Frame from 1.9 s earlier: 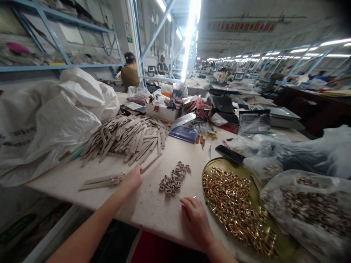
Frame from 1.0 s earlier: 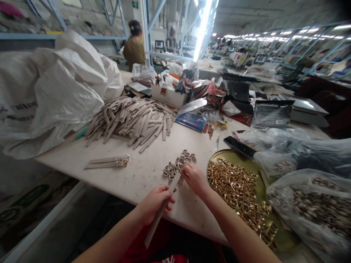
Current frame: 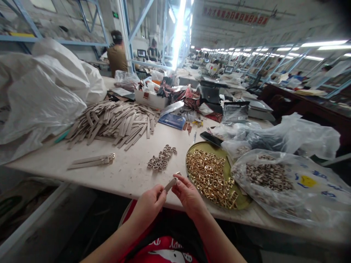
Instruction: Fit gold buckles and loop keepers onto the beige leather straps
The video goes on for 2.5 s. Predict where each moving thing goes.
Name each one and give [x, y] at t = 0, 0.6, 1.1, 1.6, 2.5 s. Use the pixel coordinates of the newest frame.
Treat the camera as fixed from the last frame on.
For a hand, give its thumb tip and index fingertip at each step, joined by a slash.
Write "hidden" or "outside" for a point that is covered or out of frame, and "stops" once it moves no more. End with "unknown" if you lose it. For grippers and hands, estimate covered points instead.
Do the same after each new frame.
beige leather strap: [162, 193] [167, 200] hidden hidden [170, 186]
beige loop keeper: [176, 180] [178, 191] hidden hidden hidden
left hand: [167, 191]/[166, 199] [170, 200]/[172, 198] unknown
right hand: [178, 181]/[175, 176] [174, 193]/[173, 190] [209, 174]/[208, 171] [226, 165]/[224, 167] [185, 184]/[183, 178]

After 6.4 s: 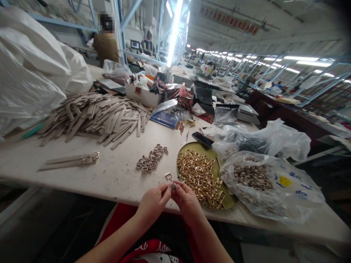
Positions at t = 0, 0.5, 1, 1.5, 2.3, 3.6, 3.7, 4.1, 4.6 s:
beige leather strap: [166, 191] [168, 197] [170, 202] [169, 206] [170, 204] [169, 200] [170, 203] [158, 225] [171, 206]
beige loop keeper: [173, 186] [174, 193] [175, 198] [174, 204] [174, 197] [171, 195] [175, 195] [173, 199] [173, 200]
left hand: [170, 189]/[171, 196] [172, 195]/[172, 203] [175, 200]/[174, 208] [174, 204]/[175, 209] [175, 200]/[175, 210] [174, 198]/[174, 202] [173, 199]/[172, 195] [174, 203]/[169, 210] [174, 204]/[174, 213]
right hand: [177, 186]/[175, 183] [177, 192]/[178, 194] [177, 197]/[176, 195] [176, 202]/[175, 201] [177, 196]/[175, 195] [175, 193]/[170, 191] [178, 190]/[172, 188] [178, 190]/[174, 188] [176, 195]/[172, 194]

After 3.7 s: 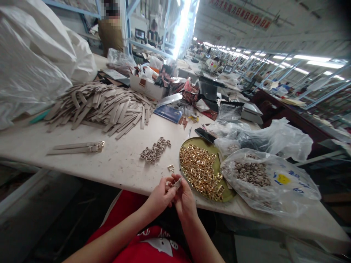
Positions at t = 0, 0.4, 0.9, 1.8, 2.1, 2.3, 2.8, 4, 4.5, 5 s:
beige leather strap: [172, 191] [162, 209] [173, 194] [177, 189] [171, 189] [169, 193] [160, 211] [163, 201] [160, 205] [158, 210]
beige loop keeper: [177, 184] [176, 187] [176, 189] [177, 187] [174, 187] [173, 191] [176, 198] [168, 198] [164, 204] [160, 210]
left hand: [176, 187]/[175, 184] [176, 191]/[171, 197] [177, 192]/[176, 200] [177, 189]/[179, 193] [174, 188]/[174, 193] [175, 191]/[176, 193] [177, 199]/[178, 202] [169, 200]/[166, 201] [166, 209]/[161, 206] [164, 211]/[161, 213]
right hand: [181, 180]/[175, 177] [181, 180]/[177, 178] [178, 184]/[175, 184] [178, 187]/[172, 183] [178, 184]/[176, 190] [176, 189]/[181, 200] [181, 191]/[186, 205] [171, 198]/[170, 201] [170, 202]/[176, 204] [166, 207]/[167, 209]

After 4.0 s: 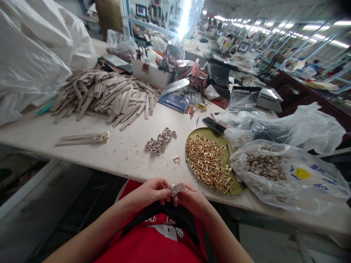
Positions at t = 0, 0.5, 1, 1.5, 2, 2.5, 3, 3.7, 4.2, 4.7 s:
beige leather strap: [167, 194] [165, 197] [163, 202] [166, 201] [165, 209] [166, 208] [168, 206] [167, 209] [165, 198] [166, 196]
gold buckle: hidden hidden hidden [184, 193] [180, 203] [179, 203] [181, 203] [180, 206] [175, 198] [177, 195]
beige loop keeper: [173, 190] [169, 195] [165, 200] [169, 199] [168, 206] [169, 207] [170, 206] [170, 208] [169, 197] [170, 194]
left hand: [174, 193]/[170, 194] [171, 201]/[166, 198] [169, 203]/[166, 204] [173, 202]/[170, 204] [172, 207]/[167, 210] [174, 207]/[169, 209] [174, 204]/[171, 207] [174, 210]/[168, 219] [170, 199]/[167, 212] [168, 197]/[164, 206]
right hand: [176, 191]/[175, 194] [175, 195]/[181, 197] [171, 199]/[172, 200] [175, 193]/[176, 197] [171, 204]/[173, 204] [171, 206]/[172, 206] [173, 204]/[172, 205] [174, 207]/[169, 200] [171, 200]/[165, 195] [174, 198]/[173, 198]

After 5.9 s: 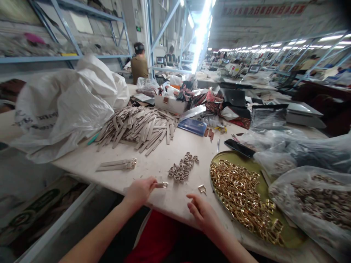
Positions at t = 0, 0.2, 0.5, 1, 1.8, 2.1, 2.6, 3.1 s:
beige leather strap: [148, 187] [132, 174] stops
beige leather strap: hidden hidden [154, 141] [177, 182] [177, 228] [167, 215] [164, 221] [173, 241]
gold buckle: [165, 185] [147, 170] stops
beige loop keeper: [160, 186] [143, 171] stops
beige loop keeper: hidden hidden hidden hidden hidden [182, 177] [182, 179] [195, 204]
left hand: [155, 185]/[155, 187] [142, 166]/[142, 167] [153, 149]/[151, 149] [162, 186]/[162, 188] [184, 215]/[187, 216] [173, 201]/[176, 197] [172, 208]/[176, 202] [185, 230]/[191, 220]
right hand: [189, 204]/[186, 200] [192, 198]/[188, 197] [193, 198]/[188, 197] [207, 188]/[199, 184] [192, 187]/[190, 187] [185, 180]/[184, 180] [185, 185]/[181, 181] [198, 202]/[195, 197]

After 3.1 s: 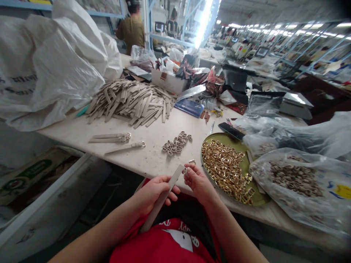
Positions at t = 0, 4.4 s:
beige leather strap: [163, 197] [199, 179]
left hand: [174, 189]/[180, 183] [208, 183]/[195, 191]
right hand: [187, 169]/[185, 166] [278, 169]/[276, 169]

